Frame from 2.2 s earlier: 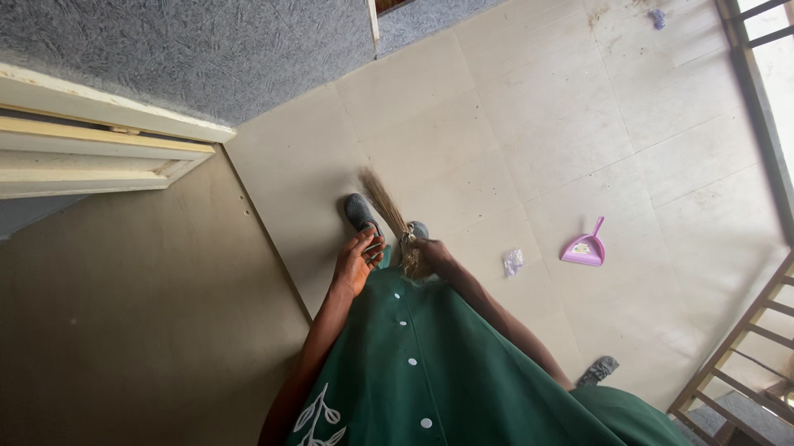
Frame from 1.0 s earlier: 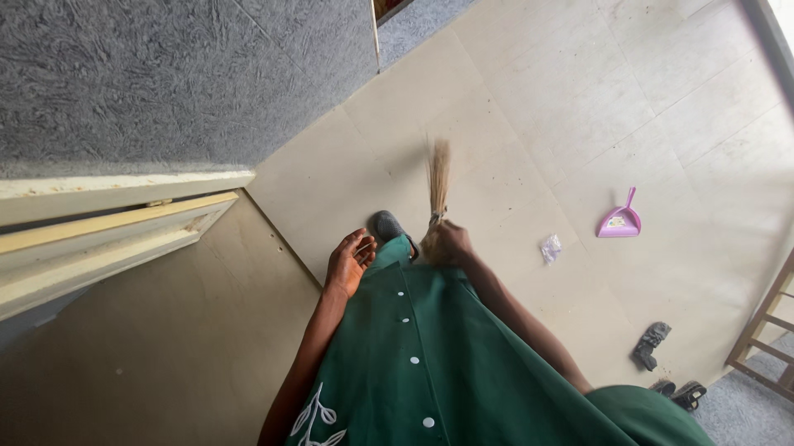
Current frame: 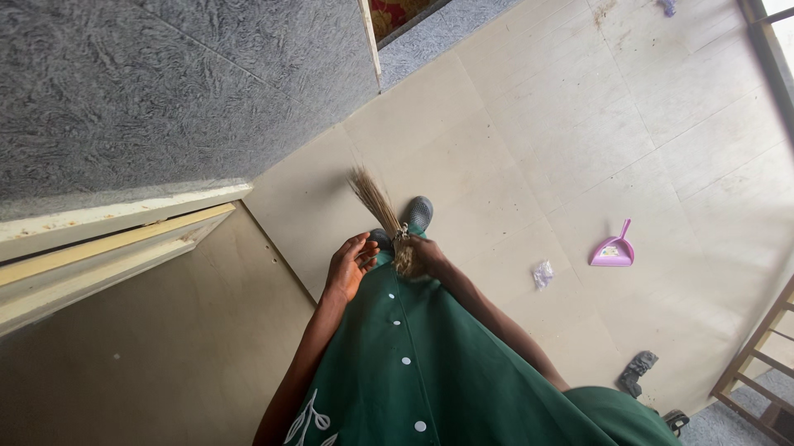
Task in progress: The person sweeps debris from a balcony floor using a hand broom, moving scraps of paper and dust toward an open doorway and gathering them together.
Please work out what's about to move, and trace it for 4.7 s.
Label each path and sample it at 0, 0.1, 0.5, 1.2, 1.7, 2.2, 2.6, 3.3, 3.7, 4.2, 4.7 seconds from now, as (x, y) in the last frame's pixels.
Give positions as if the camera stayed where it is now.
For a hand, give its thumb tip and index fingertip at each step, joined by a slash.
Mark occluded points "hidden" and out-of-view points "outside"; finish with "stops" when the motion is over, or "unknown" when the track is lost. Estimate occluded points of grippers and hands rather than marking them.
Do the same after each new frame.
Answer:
straw hand broom: (390, 221) (398, 216) (408, 194) (383, 162) (392, 138) (387, 123) (417, 96) (427, 95) (420, 110) (457, 113) (472, 135)
left hand: (360, 242)/(365, 237) (364, 238)/(370, 234) (358, 223)/(364, 219) (319, 164)/(327, 162) (297, 128)/(306, 127) (316, 113)/(326, 114) (338, 84)/(346, 86) (363, 99)/(368, 103) (362, 91)/(369, 94) (402, 80)/(406, 84) (414, 91)/(418, 93)
right hand: (406, 240)/(401, 237) (412, 230)/(407, 234) (411, 223)/(406, 220) (386, 192)/(385, 191) (388, 153)/(382, 155) (392, 136)/(386, 141) (408, 123)/(404, 120) (426, 118)/(418, 117) (415, 135)/(410, 133) (445, 142)/(441, 138) (458, 161)/(455, 158)

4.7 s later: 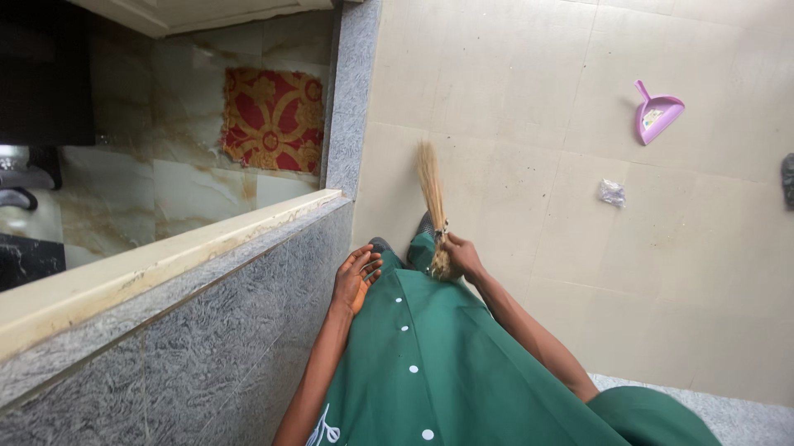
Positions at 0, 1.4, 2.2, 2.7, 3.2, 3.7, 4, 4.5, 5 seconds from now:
straw hand broom: (435, 211) (389, 186) (390, 154) (388, 106) (399, 82) (433, 7) outside (405, 20) (402, 68)
left hand: (367, 255)/(371, 249) (362, 246)/(368, 242) (357, 183)/(363, 183) (336, 144)/(343, 141) (363, 69)/(370, 65) outside outside outside (414, 76)/(398, 97)
right hand: (445, 240)/(442, 236) (396, 212)/(395, 207) (384, 190)/(393, 180) (383, 141)/(383, 138) (411, 74)/(392, 72) (449, 11)/(428, 5) (449, 3)/outside (410, 40)/(397, 22) (372, 66)/(369, 55)

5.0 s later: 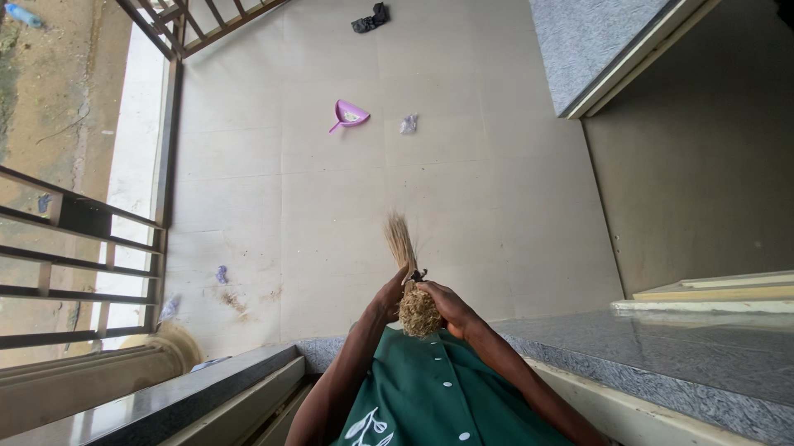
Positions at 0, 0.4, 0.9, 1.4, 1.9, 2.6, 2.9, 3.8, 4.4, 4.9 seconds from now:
straw hand broom: (408, 266) (395, 241) (368, 234) (348, 221) (354, 233) (385, 274) (457, 307) (474, 294) (474, 294) (445, 282)
left hand: (407, 259)/(420, 271) (414, 237)/(427, 246) (388, 231)/(397, 242) (366, 216)/(369, 231) (374, 228)/(376, 238) (393, 275)/(398, 282) (401, 289)/(406, 289) (402, 311)/(405, 308) (413, 315)/(416, 310) (417, 304)/(419, 302)
right hand: (422, 281)/(411, 288) (418, 264)/(422, 243) (371, 305)/(373, 276) (350, 281)/(359, 272) (370, 285)/(381, 278) (412, 328)/(408, 317) (456, 345)/(462, 338) (464, 314)/(464, 314) (469, 320)/(476, 320) (461, 310)/(462, 308)

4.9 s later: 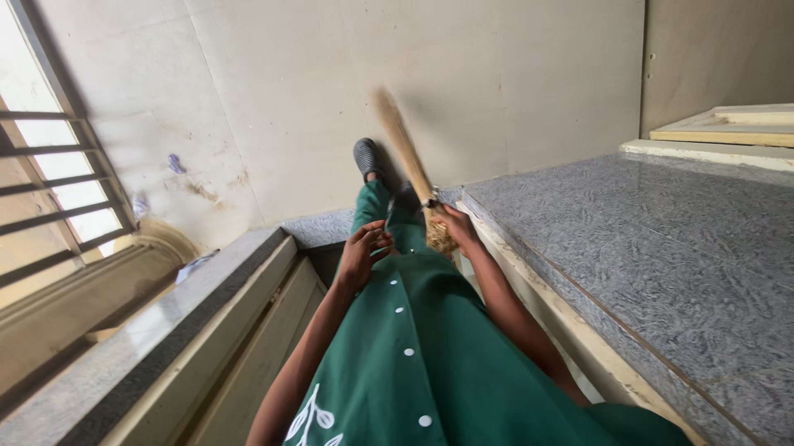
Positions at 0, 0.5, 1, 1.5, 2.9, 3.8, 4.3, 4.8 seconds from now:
straw hand broom: (418, 177) (410, 153) (449, 143) (473, 119) (474, 85) (534, 60) (481, 42) (456, 37)
left hand: (377, 229)/(381, 223) (372, 182)/(377, 178) (382, 158)/(390, 158) (378, 142)/(387, 142) (436, 112)/(439, 112) (451, 76)/(455, 77) (436, 48)/(441, 52) (411, 36)/(417, 42)
right hand: (436, 214)/(439, 204) (426, 183)/(429, 185) (446, 168)/(445, 174) (482, 167)/(486, 157) (504, 118)/(506, 110) (527, 87)/(524, 92) (504, 84)/(500, 81) (473, 62)/(475, 70)

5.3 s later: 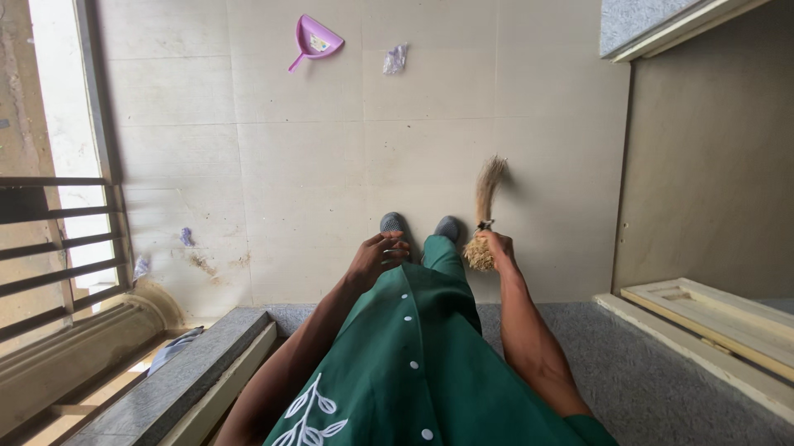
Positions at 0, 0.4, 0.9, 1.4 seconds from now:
straw hand broom: (484, 213) (448, 206) (453, 190) (516, 179)
left hand: (392, 240)/(399, 237) (393, 231)/(400, 227) (405, 221)/(410, 219) (442, 199)/(446, 199)
right hand: (478, 232)/(475, 237) (467, 241)/(472, 230) (465, 218)/(465, 221) (511, 203)/(509, 208)

